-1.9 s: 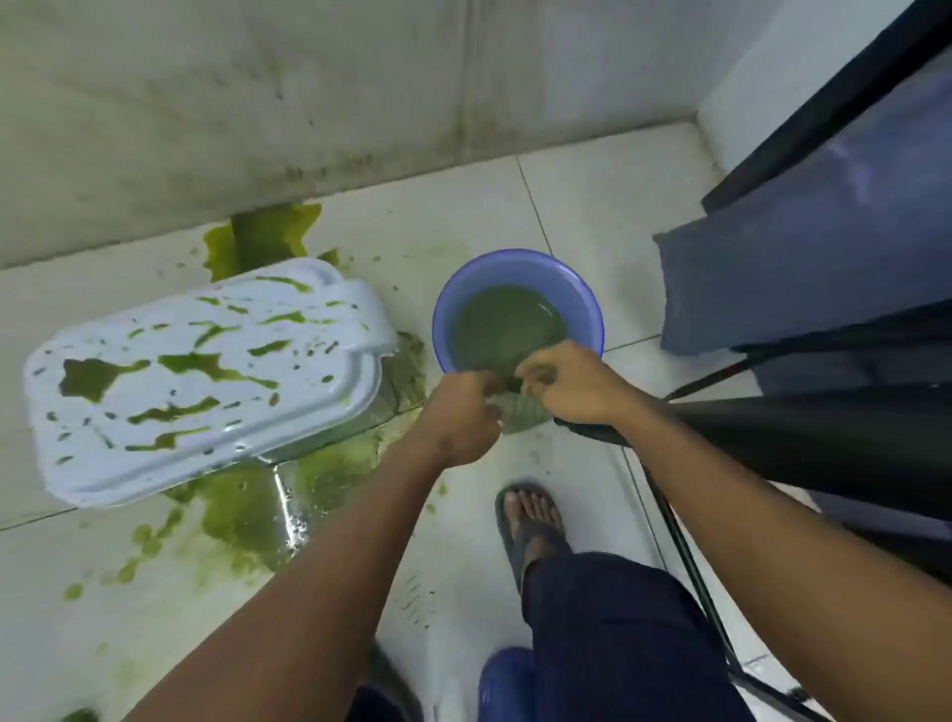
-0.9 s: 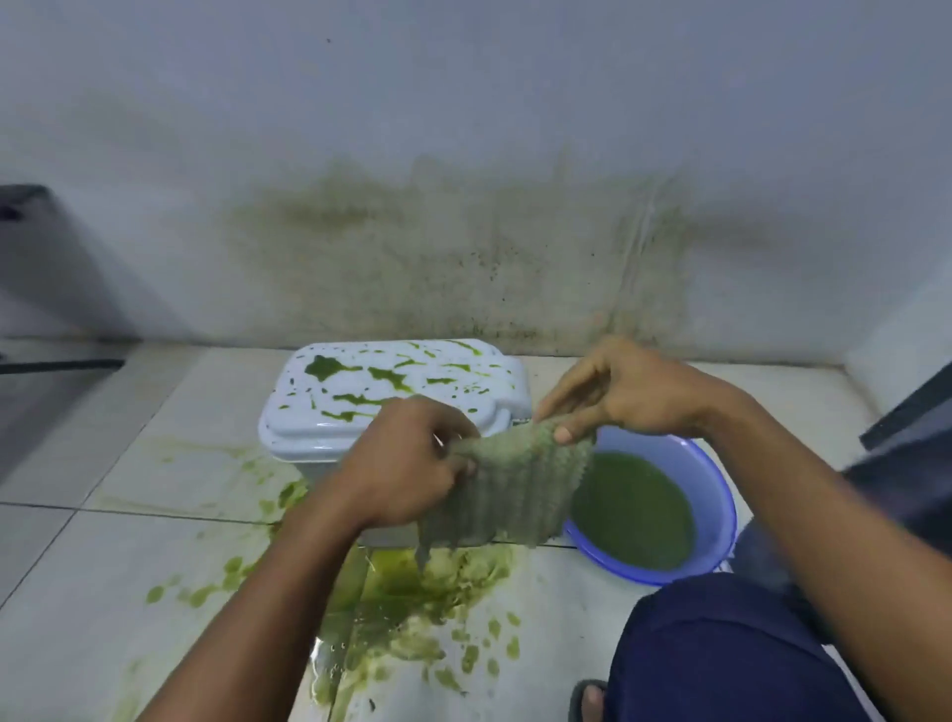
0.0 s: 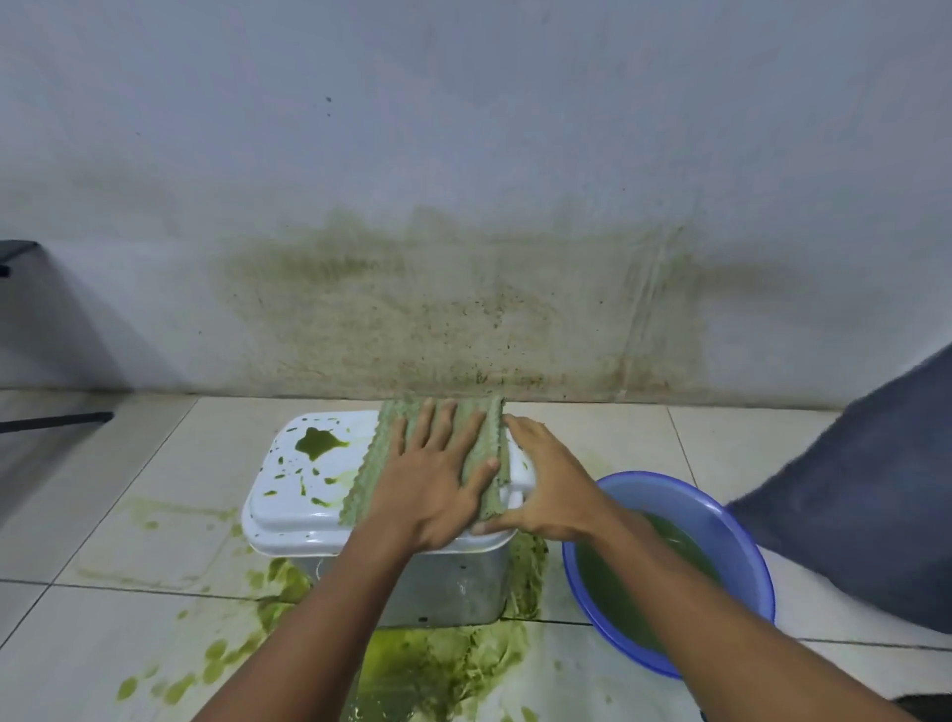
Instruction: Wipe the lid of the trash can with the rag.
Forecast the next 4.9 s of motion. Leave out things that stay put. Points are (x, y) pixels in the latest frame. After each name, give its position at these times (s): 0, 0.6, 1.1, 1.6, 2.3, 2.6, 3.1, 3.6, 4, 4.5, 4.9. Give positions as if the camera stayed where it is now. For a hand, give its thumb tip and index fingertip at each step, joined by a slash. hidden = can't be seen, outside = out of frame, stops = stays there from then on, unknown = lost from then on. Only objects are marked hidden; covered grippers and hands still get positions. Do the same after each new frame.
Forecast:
green rag: (431, 454) (430, 469) (440, 466) (466, 468) (407, 436) (461, 465) (444, 480) (405, 476) (375, 439) (333, 434) (345, 464)
trash can with white lid: (394, 509) (388, 508) (394, 509) (390, 512) (398, 516) (387, 518) (385, 520) (375, 521) (388, 519) stops
left hand: (492, 456)/(478, 403) (470, 484)/(470, 430) (486, 483)/(481, 424) (506, 479)/(509, 425) (430, 448)/(417, 404) (504, 496)/(499, 436) (474, 521)/(460, 454) (446, 501)/(437, 444) (410, 439)/(389, 391) (340, 431)/(317, 395) (384, 469)/(371, 418)
right hand: (467, 522)/(500, 412) (467, 518)/(511, 415) (477, 525)/(508, 418) (485, 552)/(508, 426) (483, 525)/(508, 424) (495, 531)/(497, 447) (496, 458)/(496, 426) (471, 451)/(457, 412) (453, 447)/(448, 406) stops

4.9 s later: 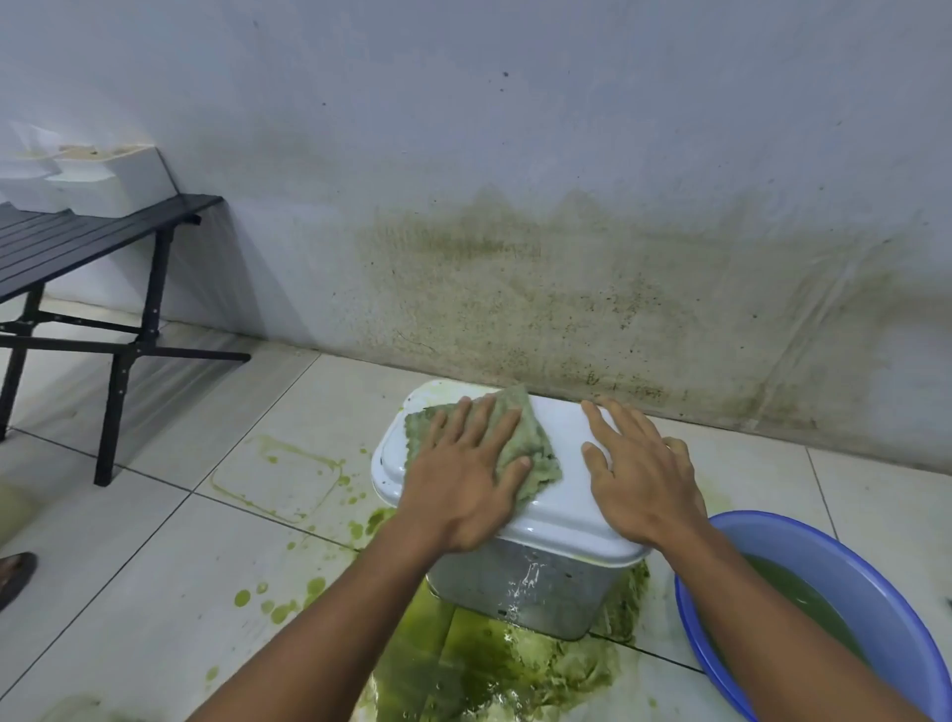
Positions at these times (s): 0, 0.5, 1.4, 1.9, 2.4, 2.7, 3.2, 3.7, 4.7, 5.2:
green rag: (483, 439) (507, 438) (464, 409) (449, 443) (474, 465) (488, 466) (479, 467) (511, 469) (560, 484) (561, 478)
left hand: (524, 452)/(512, 398) (560, 446)/(543, 392) (498, 404)/(472, 364) (449, 455)/(440, 410) (513, 488)/(497, 438) (550, 482)/(527, 442) (536, 481)/(513, 437) (577, 503)/(546, 444) (630, 525)/(586, 455) (623, 520)/(589, 451)
right hand: (592, 440)/(591, 395) (591, 440)/(590, 395) (592, 439)/(592, 395) (590, 433)/(587, 394) (594, 431)/(588, 394) (596, 430)/(588, 394) (595, 429)/(587, 393) (606, 437)/(590, 400) (625, 432)/(600, 409) (636, 425)/(602, 407)

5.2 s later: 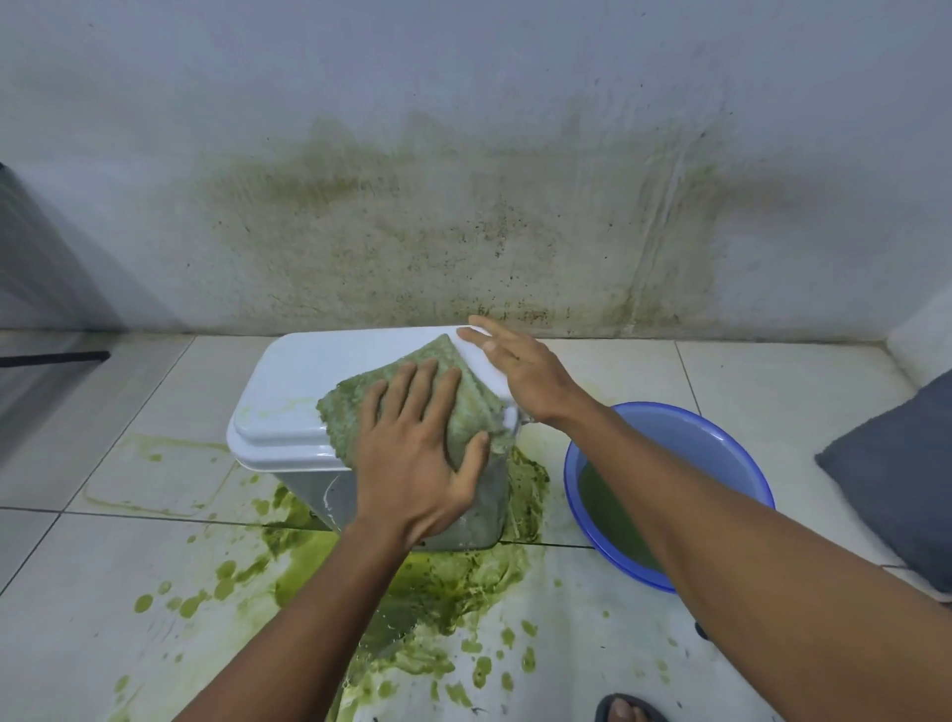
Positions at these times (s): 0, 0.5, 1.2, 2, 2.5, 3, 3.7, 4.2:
green rag: (416, 402) (419, 394) (421, 389) (371, 410) (333, 390) (326, 405) (312, 355) (316, 405)
left hand: (477, 427)/(443, 371) (477, 434)/(451, 366) (513, 401)/(451, 352) (438, 460)/(402, 380) (388, 398)/(371, 350) (389, 412)/(365, 360) (375, 337)/(350, 303) (378, 407)/(358, 374)
right hand: (485, 338)/(455, 328) (486, 334)/(458, 324) (479, 331)/(462, 320) (483, 332)/(460, 324) (438, 350)/(438, 315) (436, 352)/(433, 315) (405, 373)/(402, 333) (415, 370)/(401, 332)

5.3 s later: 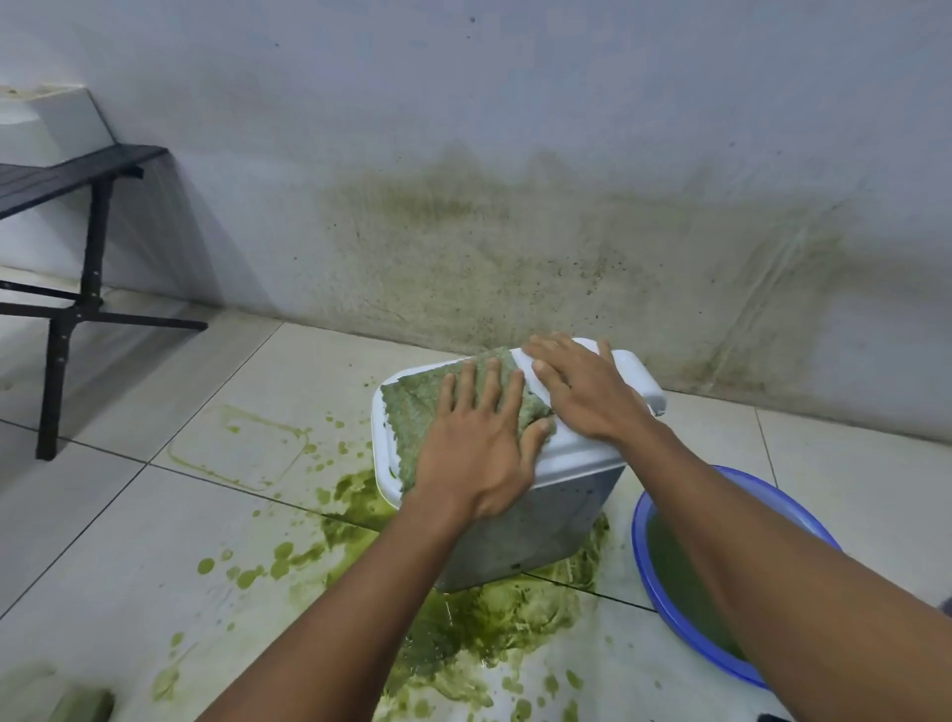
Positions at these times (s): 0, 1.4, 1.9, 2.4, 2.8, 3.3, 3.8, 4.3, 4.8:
green rag: (458, 409) (431, 387) (448, 429) (470, 416) (510, 413) (514, 447) (509, 452) (513, 467) (513, 463)
trash can with white lid: (513, 459) (506, 464) (495, 459) (501, 464) (518, 450) (533, 456) stops
left hand: (544, 418)/(516, 360) (490, 382)/(458, 343) (533, 456)/(505, 384) (527, 438)/(499, 365) (590, 431)/(530, 362) (569, 504)/(545, 412) (610, 491)/(553, 404) (601, 529)/(560, 429) (608, 532)/(560, 425)
right hand: (539, 360)/(524, 342) (512, 398)/(513, 364) (517, 367)/(501, 347) (519, 371)/(502, 355) (544, 341)/(538, 329) (550, 380)/(537, 353) (566, 401)/(551, 371) stops

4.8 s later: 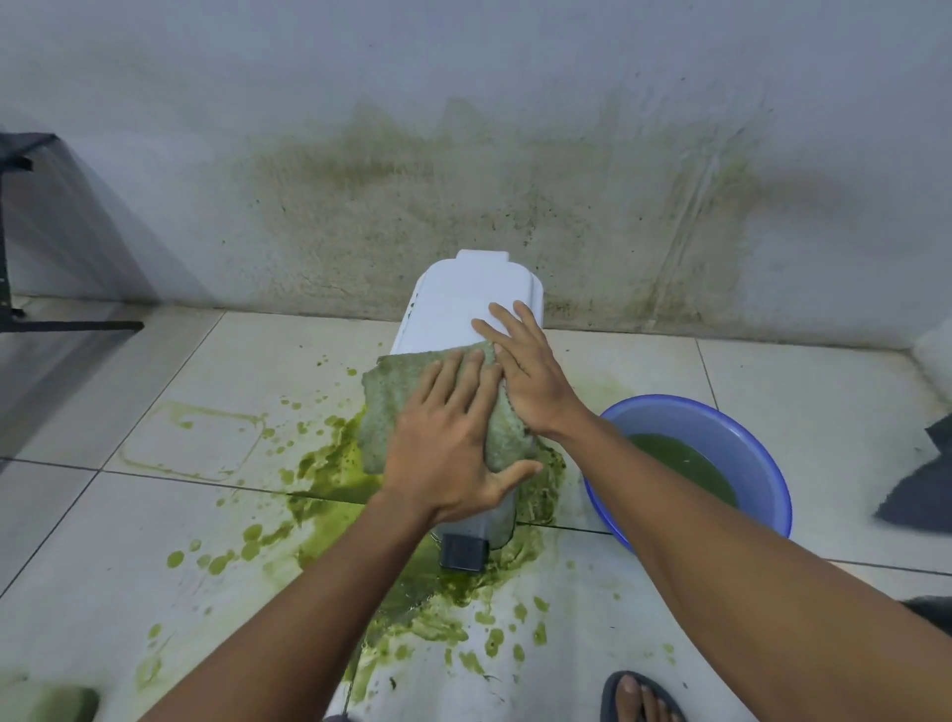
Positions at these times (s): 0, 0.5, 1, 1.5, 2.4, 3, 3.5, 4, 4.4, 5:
green rag: (443, 409) (428, 368) (419, 429) (411, 389) (423, 415) (408, 321) (389, 349) (383, 345) (384, 378) (382, 378)
trash can with white lid: (469, 405) (469, 405) (469, 405) (463, 403) (446, 399) (439, 410) (452, 395) (453, 392) (456, 398) (446, 406)
left hand: (536, 459)/(487, 369) (490, 358)/(451, 306) (482, 441)/(449, 389) (436, 369)/(392, 333) (466, 402)/(428, 356) (466, 299)/(458, 267) (456, 338)/(436, 294) (441, 314)/(415, 280) (451, 357)/(417, 336) (455, 346)/(415, 317)
right hand: (499, 344)/(477, 323) (497, 343)/(477, 321) (494, 344)/(477, 325) (493, 344)/(474, 324) (454, 352)/(435, 323) (446, 375)/(462, 335) (498, 319)/(481, 294) (492, 323)/(481, 294) (488, 323)/(472, 297) (491, 328)/(473, 301)

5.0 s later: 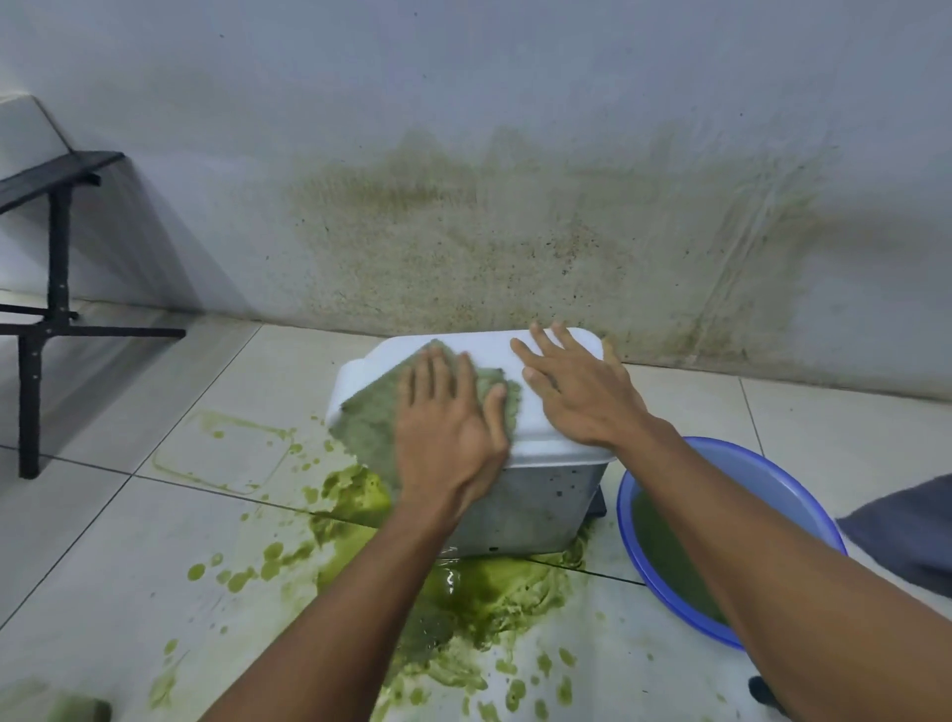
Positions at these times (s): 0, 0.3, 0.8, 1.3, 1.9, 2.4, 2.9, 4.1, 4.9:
green rag: (419, 409) (411, 408) (419, 426) (443, 427) (407, 432) (402, 418) (447, 421) (453, 401) (407, 437)
left hand: (497, 382)/(456, 348) (475, 410)/(445, 370) (482, 447)/(467, 393) (502, 447)/(487, 394) (455, 422)/(405, 380) (418, 423)/(393, 374) (506, 423)/(480, 382) (526, 386)/(494, 349) (440, 436)/(376, 401)

